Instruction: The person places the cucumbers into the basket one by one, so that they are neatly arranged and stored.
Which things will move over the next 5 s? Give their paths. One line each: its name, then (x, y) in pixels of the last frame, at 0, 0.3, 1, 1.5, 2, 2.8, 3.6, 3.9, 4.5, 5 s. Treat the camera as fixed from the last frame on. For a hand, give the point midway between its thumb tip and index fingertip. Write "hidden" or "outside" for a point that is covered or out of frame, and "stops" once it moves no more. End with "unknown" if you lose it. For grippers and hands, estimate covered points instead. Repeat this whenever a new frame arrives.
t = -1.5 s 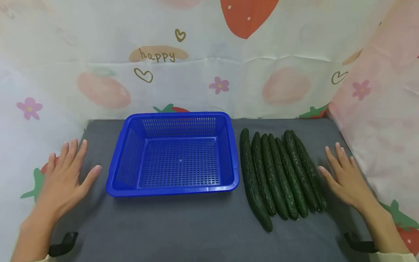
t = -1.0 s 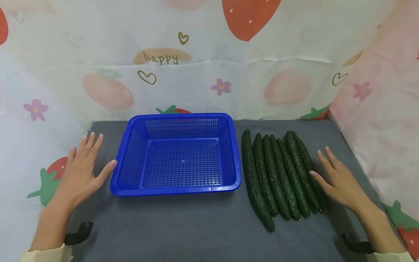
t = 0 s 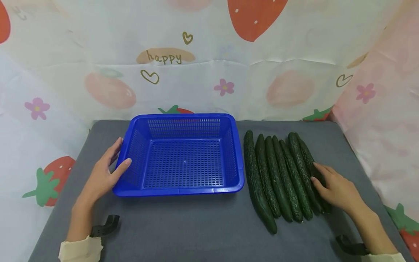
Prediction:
dark green cucumber: (314, 172) (314, 172) (314, 171) (314, 172) (313, 172) (316, 174) (318, 160) (314, 154) (288, 147) (264, 141)
right hand: (302, 169) (304, 169) (304, 169) (306, 170) (306, 170) (308, 169) (310, 162) (305, 156) (283, 151) (260, 147)

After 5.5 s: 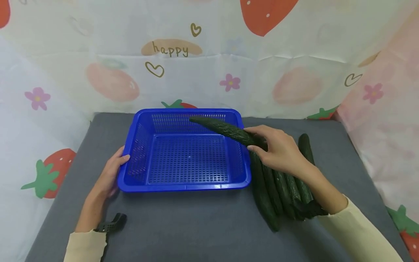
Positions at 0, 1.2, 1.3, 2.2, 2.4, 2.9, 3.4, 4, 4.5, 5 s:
dark green cucumber: (234, 133) (184, 153) (181, 155) (189, 156) stops
right hand: (242, 139) (198, 152) (196, 154) (220, 152) (230, 152) (259, 142) (274, 150) (282, 155) (301, 163) (302, 171)

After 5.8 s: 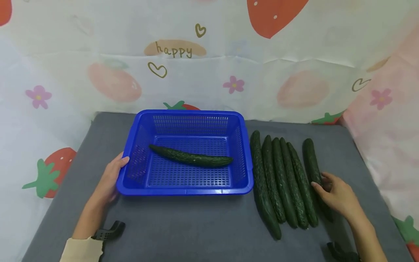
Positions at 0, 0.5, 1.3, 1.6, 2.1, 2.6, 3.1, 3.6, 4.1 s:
dark green cucumber: (315, 178) (316, 179) (316, 177) (318, 179) (319, 184) (321, 182) (316, 175) (303, 164) (284, 156)
right hand: (307, 174) (306, 174) (305, 174) (308, 172) (306, 175) (309, 175) (303, 172) (293, 165) (276, 161)

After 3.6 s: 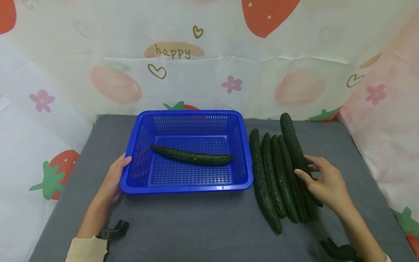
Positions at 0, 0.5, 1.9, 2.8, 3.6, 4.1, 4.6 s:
dark green cucumber: (299, 160) (280, 152) (230, 140) (199, 151) (193, 180) stops
right hand: (291, 161) (275, 158) (234, 146) (209, 155) (203, 159) (216, 157) (223, 153)

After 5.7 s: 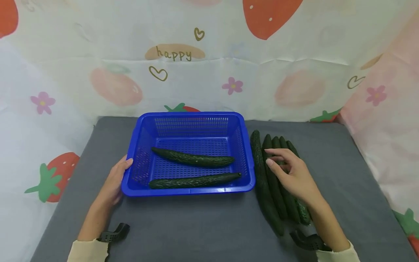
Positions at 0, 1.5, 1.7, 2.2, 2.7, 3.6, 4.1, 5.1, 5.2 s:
dark green cucumber: (294, 153) (294, 153) (294, 153) (294, 153) (294, 153) (303, 180) (303, 179) (303, 160) (302, 158)
right hand: (260, 155) (295, 172) (297, 174) (301, 176) (299, 177) (297, 179) (297, 180) (298, 168) (297, 167)

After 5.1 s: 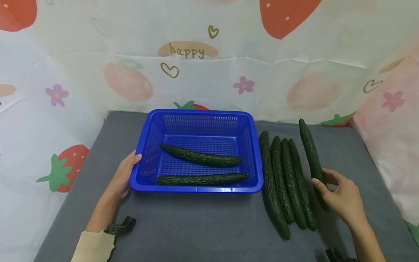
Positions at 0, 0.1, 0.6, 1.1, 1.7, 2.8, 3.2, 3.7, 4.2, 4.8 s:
dark green cucumber: (314, 164) (313, 162) (297, 152) (282, 148) (261, 141) (216, 137) (202, 142) (195, 150) (201, 170) (201, 170)
right hand: (307, 172) (306, 170) (293, 162) (279, 159) (264, 152) (233, 147) (221, 149) (212, 152) (210, 149) (234, 146)

